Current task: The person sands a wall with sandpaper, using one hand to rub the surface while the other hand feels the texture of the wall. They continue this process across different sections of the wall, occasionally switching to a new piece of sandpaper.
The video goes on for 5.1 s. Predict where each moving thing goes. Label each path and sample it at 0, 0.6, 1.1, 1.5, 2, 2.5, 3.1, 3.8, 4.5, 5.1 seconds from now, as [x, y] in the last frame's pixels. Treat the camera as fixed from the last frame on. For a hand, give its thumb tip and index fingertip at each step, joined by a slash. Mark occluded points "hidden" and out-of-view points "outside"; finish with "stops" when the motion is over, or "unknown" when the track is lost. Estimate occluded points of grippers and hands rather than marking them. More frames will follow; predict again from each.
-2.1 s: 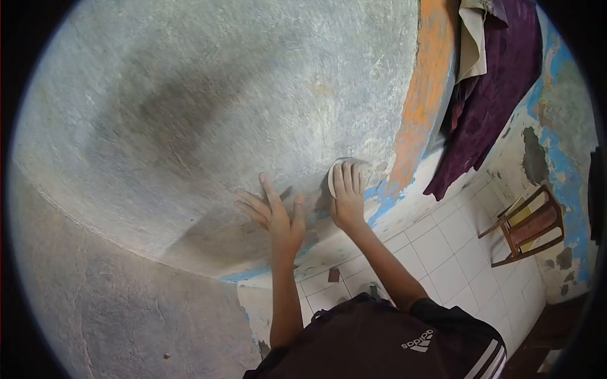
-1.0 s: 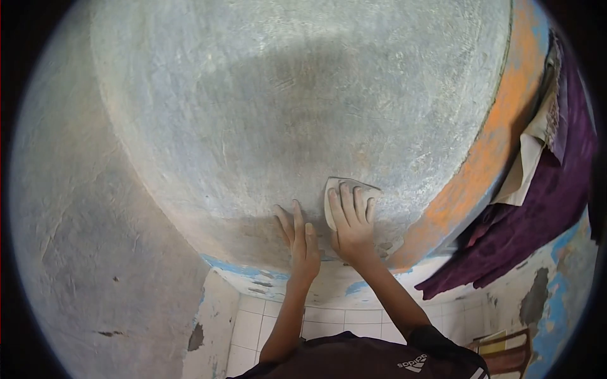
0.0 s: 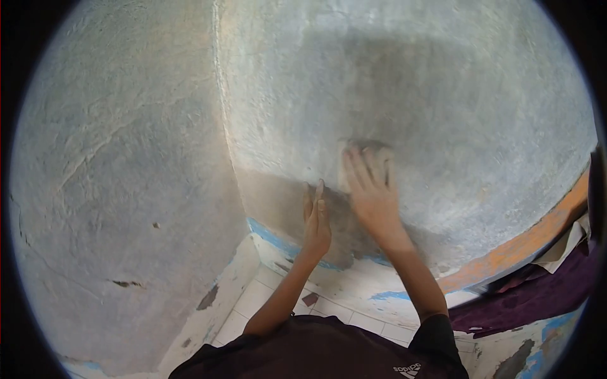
folded beige sandpaper sheet: [366, 164] [342, 107] [326, 136] [343, 153] [342, 167] [362, 149] [397, 136] [396, 148] [485, 139] [497, 173]
left hand: [325, 204]/[324, 183] [264, 168]/[270, 152] [263, 169]/[268, 153] [268, 170]/[270, 153] [286, 182]/[289, 163] [303, 206]/[309, 179] [305, 196]/[311, 173] [307, 197]/[311, 173] [361, 208]/[359, 178] [415, 237]/[411, 207]
right hand: [355, 185]/[349, 151] [331, 128]/[334, 88] [310, 146]/[324, 114] [320, 158]/[349, 134] [319, 180]/[337, 151] [336, 164]/[357, 132] [365, 149]/[397, 126] [360, 158]/[390, 133] [452, 153]/[481, 116] [479, 197]/[492, 156]

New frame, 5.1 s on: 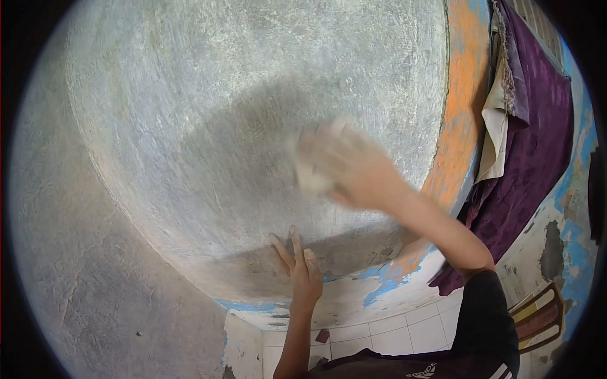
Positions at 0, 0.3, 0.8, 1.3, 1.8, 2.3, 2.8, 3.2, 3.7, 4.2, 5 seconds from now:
folded beige sandpaper sheet: [325, 155] [326, 145] [306, 180] [239, 155] [171, 175] [208, 191] [298, 228] [312, 242] [338, 222] [337, 229] [349, 161]
left hand: [308, 252]/[293, 230] [309, 248]/[294, 227] [296, 249]/[284, 226] [216, 229]/[201, 209] [177, 238]/[166, 220] [185, 237]/[174, 218] [203, 243]/[183, 224] [228, 245]/[205, 221] [279, 240]/[251, 218] [295, 238]/[267, 220] [293, 245]/[270, 223]
right hand: [326, 187]/[303, 148] [316, 183]/[299, 140] [314, 214]/[292, 181] [237, 199]/[219, 160] [168, 209]/[156, 173] [187, 212]/[201, 180] [268, 227]/[305, 220] [282, 241]/[314, 231] [309, 235]/[339, 212] [313, 244]/[334, 215] [322, 189]/[354, 146]

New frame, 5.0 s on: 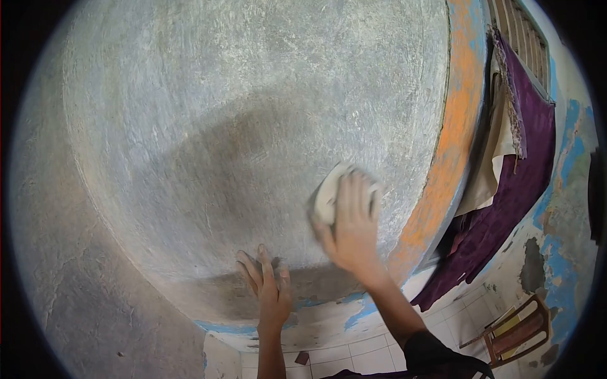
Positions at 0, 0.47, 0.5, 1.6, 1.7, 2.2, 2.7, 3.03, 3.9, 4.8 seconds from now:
folded beige sandpaper sheet: [346, 192] [360, 131] [366, 122] [153, 203] [136, 179] [188, 244] [235, 268] [284, 260] [333, 262] [220, 299]
left hand: [284, 272]/[261, 249] [288, 278]/[264, 254] [288, 278]/[263, 254] [173, 272]/[162, 249] [167, 270]/[157, 248] [164, 262]/[152, 245] [186, 273]/[175, 250] [200, 277]/[188, 253] [288, 279]/[265, 257] [196, 316]/[182, 300]
right hand: [318, 218]/[352, 177] [312, 177]/[345, 124] [315, 163]/[351, 111] [163, 231]/[141, 192] [143, 209]/[126, 169] [178, 259]/[184, 229] [215, 275]/[237, 260] [253, 268]/[283, 259] [315, 277]/[333, 254] [224, 314]/[210, 294]

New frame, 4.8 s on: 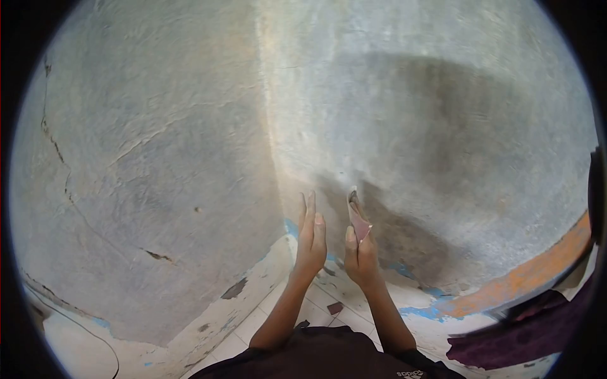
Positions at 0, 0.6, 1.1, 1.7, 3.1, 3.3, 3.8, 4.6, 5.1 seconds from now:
folded beige sandpaper sheet: [358, 216] [219, 160] [208, 133] [194, 136] [92, 218] [131, 263] [130, 260] [185, 158] [213, 155]
left hand: [320, 217]/[312, 194] [182, 214]/[154, 198] [181, 210]/[153, 201] [178, 221]/[153, 211] [104, 298]/[87, 288] [108, 294]/[90, 283] [122, 288]/[104, 273] [161, 247]/[137, 238] [190, 238]/[163, 235]
right hand: [351, 232]/[352, 206] [212, 178]/[212, 156] [190, 150]/[204, 120] [186, 161]/[185, 134] [91, 250]/[87, 218] [125, 278]/[119, 255] [122, 272]/[123, 244] [173, 179]/[180, 151] [202, 179]/[208, 151]

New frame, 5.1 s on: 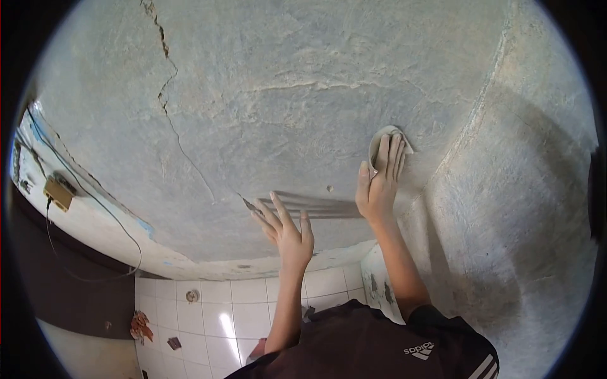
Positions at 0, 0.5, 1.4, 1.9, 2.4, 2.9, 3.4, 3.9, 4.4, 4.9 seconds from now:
folded beige sandpaper sheet: [389, 149] [385, 140] [190, 172] [187, 140] [199, 153] [286, 120] [350, 101] [400, 28] [357, 107] [397, 143]
left hand: [303, 214]/[273, 195] [288, 216]/[260, 195] [168, 208]/[142, 196] [170, 209]/[144, 197] [170, 209]/[146, 196] [182, 180]/[162, 150] [297, 101]/[307, 56] [271, 72]/[263, 27] [264, 117]/[256, 79] [284, 155]/[267, 124]
right hand: [361, 167]/[384, 139] [355, 162]/[382, 131] [168, 190]/[178, 159] [168, 158]/[183, 125] [184, 169]/[191, 140] [258, 133]/[276, 98] [325, 120]/[325, 79] [353, 60]/[345, 15] [334, 124]/[324, 89] [381, 142]/[404, 122]

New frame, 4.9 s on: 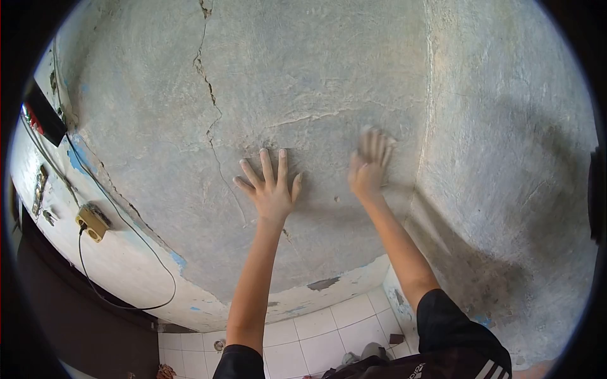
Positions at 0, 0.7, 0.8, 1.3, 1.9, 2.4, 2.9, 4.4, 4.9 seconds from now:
folded beige sandpaper sheet: [376, 147] [368, 157] [366, 156] [366, 132] [343, 159] [305, 150] [252, 160] [350, 133] [377, 139]
right hand: [364, 150]/[376, 130] [361, 161]/[365, 139] [354, 164]/[355, 141] [343, 143]/[350, 118] [329, 175]/[324, 154] [287, 168]/[288, 141] [237, 173]/[239, 146] [328, 148]/[343, 122] [360, 154]/[364, 129]

